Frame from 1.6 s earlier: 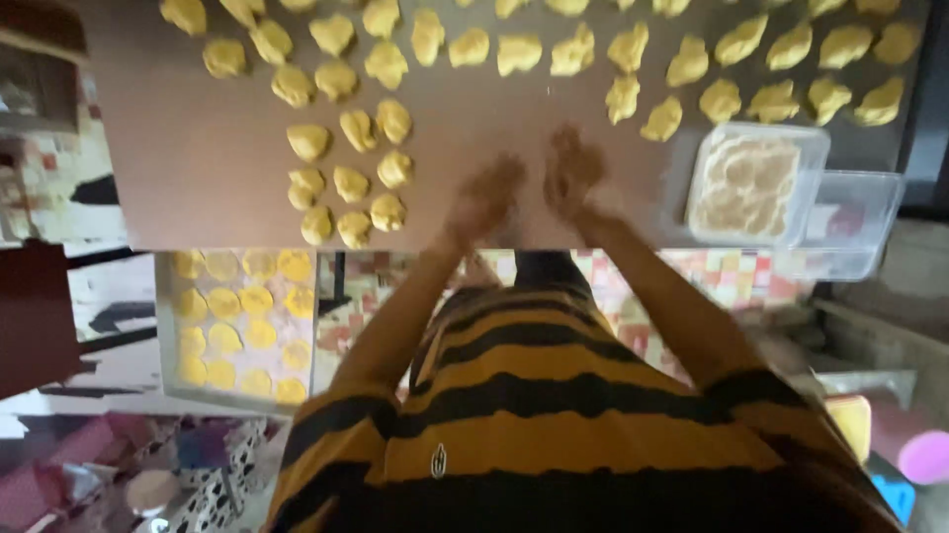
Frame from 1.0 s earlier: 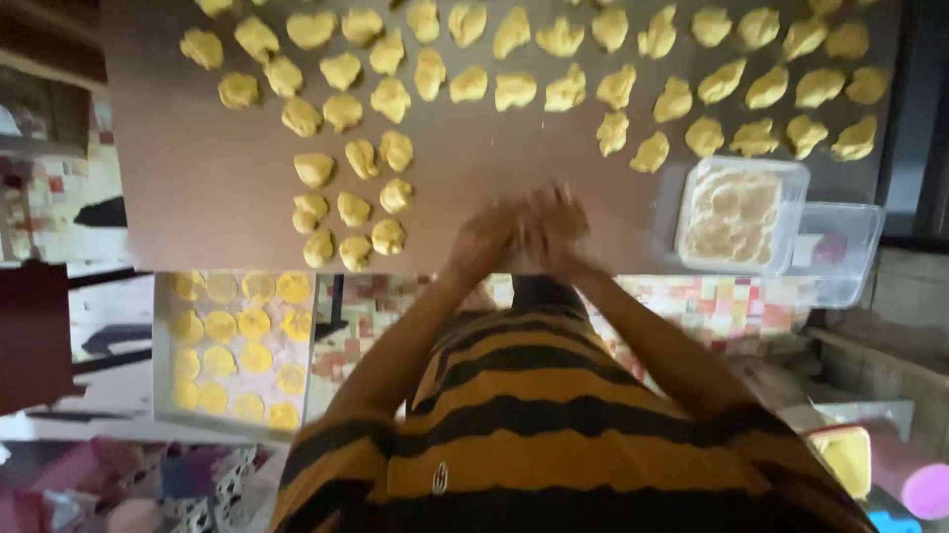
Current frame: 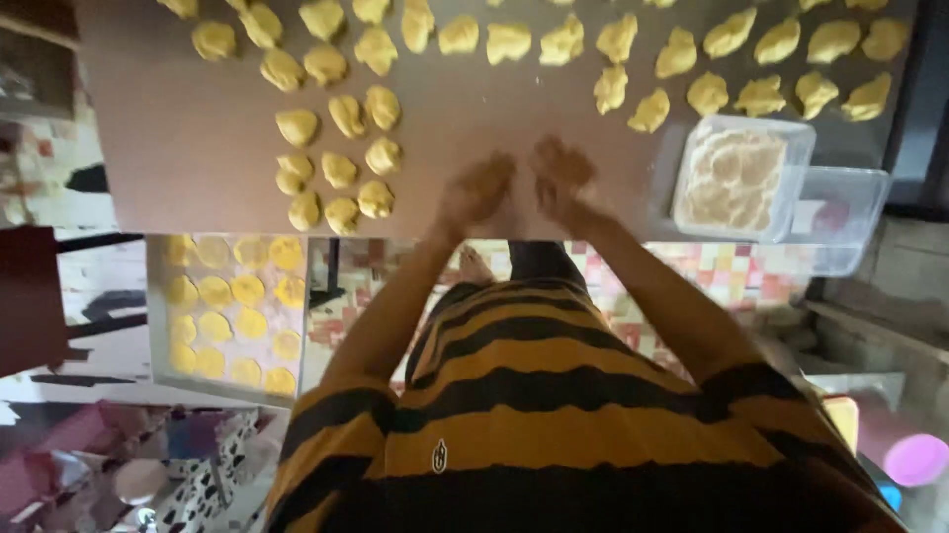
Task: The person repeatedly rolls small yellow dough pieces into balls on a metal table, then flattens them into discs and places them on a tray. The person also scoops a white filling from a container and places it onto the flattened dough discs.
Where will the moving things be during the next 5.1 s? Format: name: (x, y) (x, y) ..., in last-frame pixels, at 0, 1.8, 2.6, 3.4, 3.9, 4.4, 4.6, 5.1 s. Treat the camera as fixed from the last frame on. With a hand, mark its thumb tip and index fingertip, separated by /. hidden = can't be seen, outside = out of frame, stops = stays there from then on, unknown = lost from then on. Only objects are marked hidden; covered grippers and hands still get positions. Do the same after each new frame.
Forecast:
left hand: (499, 195)/(504, 177) (478, 189)/(464, 191) (505, 188)/(506, 173) (477, 184)/(477, 171) (511, 200)/(514, 184) (479, 199)/(475, 179) (498, 187)/(499, 171) (468, 202)/(471, 186)
right hand: (548, 169)/(538, 171) (587, 190)/(571, 171) (541, 176)/(529, 168) (563, 184)/(556, 155) (535, 185)/(526, 161) (556, 178)/(555, 156) (533, 164)/(535, 138) (554, 189)/(550, 165)

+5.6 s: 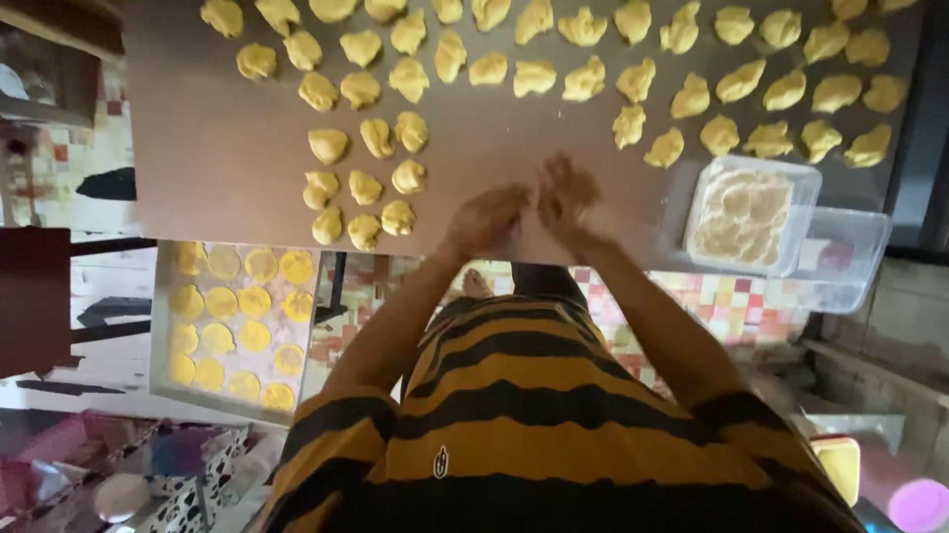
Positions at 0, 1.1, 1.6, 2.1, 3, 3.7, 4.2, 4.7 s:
left hand: (517, 216)/(521, 204) (500, 207)/(502, 198) (499, 228)/(501, 211) (502, 207)/(510, 197) (499, 230)/(508, 200) (417, 286)/(407, 300) (456, 256)/(458, 241) (468, 228)/(472, 215)
right hand: (544, 201)/(547, 172) (567, 195)/(560, 174) (558, 230)/(554, 211) (555, 194)/(560, 183) (550, 225)/(552, 214) (702, 240)/(695, 226) (582, 239)/(584, 221) (610, 223)/(612, 208)

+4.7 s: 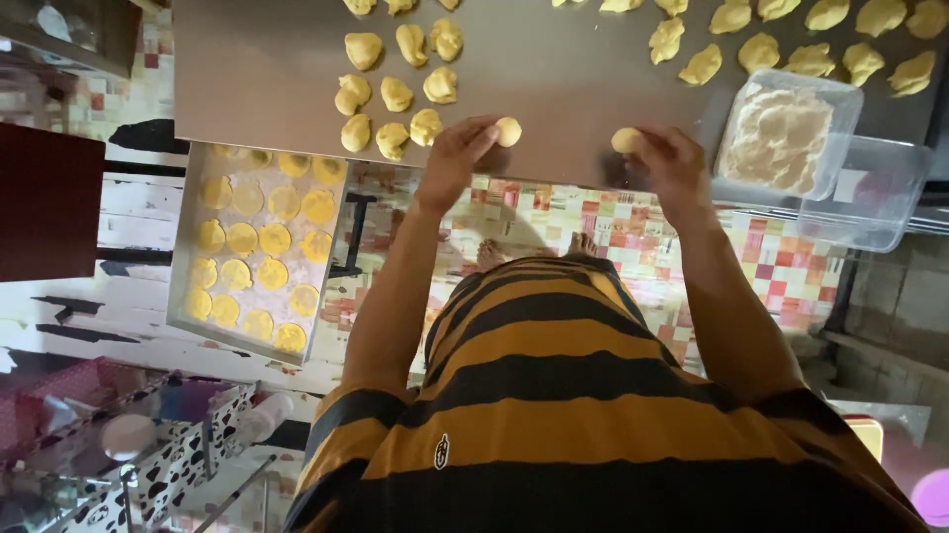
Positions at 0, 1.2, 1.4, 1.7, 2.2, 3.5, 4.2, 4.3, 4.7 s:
smooth yellow dough ball: (507, 132) hidden hidden (724, 135) hidden (703, 145) (327, 342) (298, 354) (232, 323)
smooth yellow dough ball: (626, 141) (802, 126) hidden hidden hidden (795, 133) (359, 245) (320, 263) (240, 239)
left hand: (495, 136)/(500, 124) (768, 129)/(765, 131) (762, 124)/(756, 122) (721, 136)/(716, 127) (767, 153)/(760, 151) (687, 154)/(689, 146) (335, 340)/(327, 335) (307, 350)/(302, 345) (246, 318)/(243, 319)
right hand: (637, 140)/(640, 128) (803, 135)/(807, 115) (762, 140)/(763, 124) (763, 136)/(757, 125) (775, 161)/(783, 150) (795, 133)/(799, 121) (379, 226)/(372, 225) (334, 247)/(330, 236) (255, 222)/(253, 219)

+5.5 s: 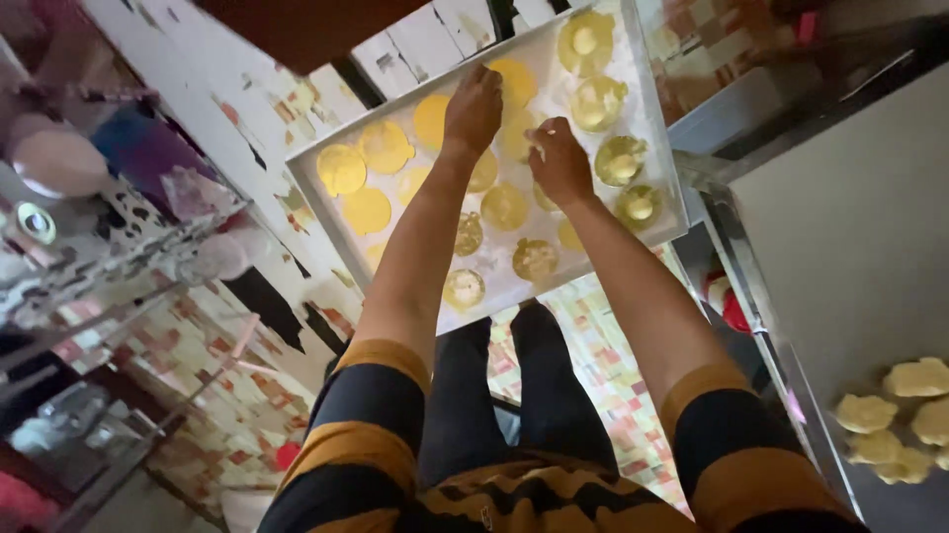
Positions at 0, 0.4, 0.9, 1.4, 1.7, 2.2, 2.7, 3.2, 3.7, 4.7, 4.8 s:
smooth yellow dough ball: (490, 173) (499, 88) stops
left hand: (495, 95)/(496, 88) (504, 108)/(497, 70) (579, 344)/(556, 353) (789, 394)/(825, 363) (815, 400)/(830, 376) outside outside outside (884, 476)/outside (904, 523)/outside (881, 503)/outside
right hand: (534, 151)/(527, 137) (532, 229)/(532, 195) (722, 437)/(734, 424) (820, 453)/(854, 431) (931, 367)/outside outside outside outside outside outside outside

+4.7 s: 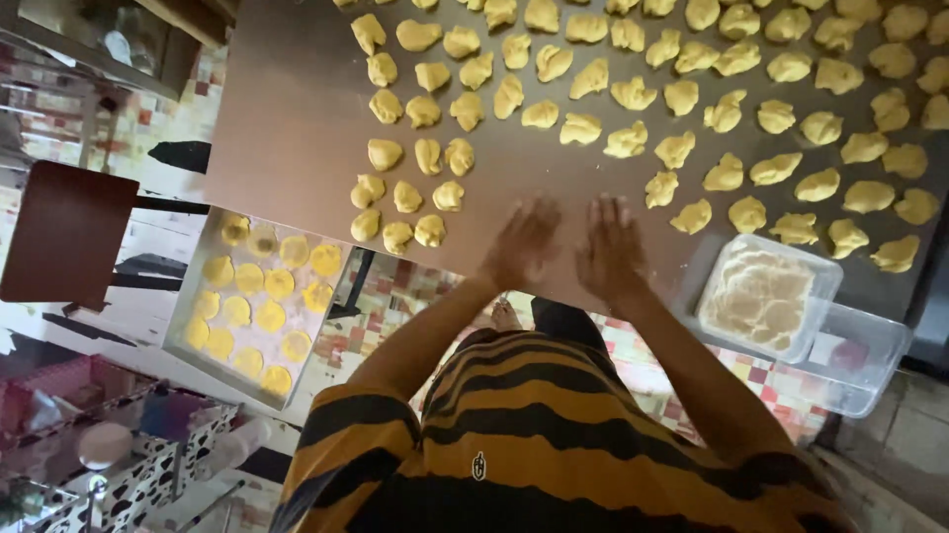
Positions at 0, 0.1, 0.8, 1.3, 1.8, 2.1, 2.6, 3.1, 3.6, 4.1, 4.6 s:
left hand: (552, 247)/(561, 209) (532, 249)/(537, 209) (520, 262)/(527, 227) (540, 257)/(551, 221) (513, 250)/(528, 228) (525, 255)/(528, 212) (530, 240)/(536, 221) (527, 260)/(531, 237) (527, 232)/(534, 212) (512, 253)/(520, 232) (525, 224)/(529, 206)
right hand: (578, 246)/(593, 206) (598, 259)/(614, 221) (598, 279)/(607, 243) (579, 255)/(587, 222) (597, 268)/(610, 239) (589, 276)/(600, 236) (592, 252)/(586, 236) (596, 276)/(597, 259) (577, 259)/(587, 233) (595, 274)/(589, 247) (581, 232)/(586, 210)

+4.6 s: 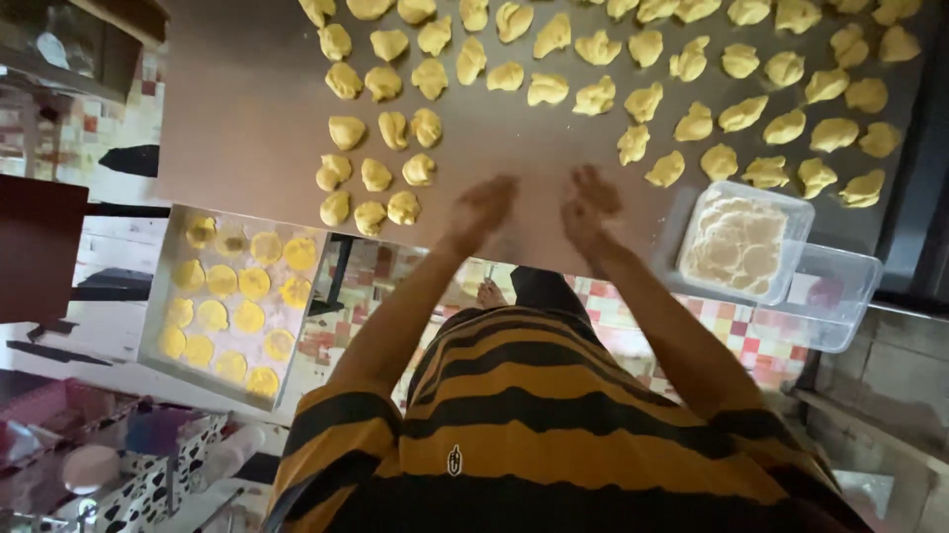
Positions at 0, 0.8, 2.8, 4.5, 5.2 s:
left hand: (507, 203)/(509, 183) (497, 222)/(498, 206) (473, 215)/(483, 198) (492, 229)/(489, 208) (491, 226)/(495, 211)
right hand: (564, 205)/(567, 182) (585, 221)/(580, 199) (574, 233)/(567, 211) stops

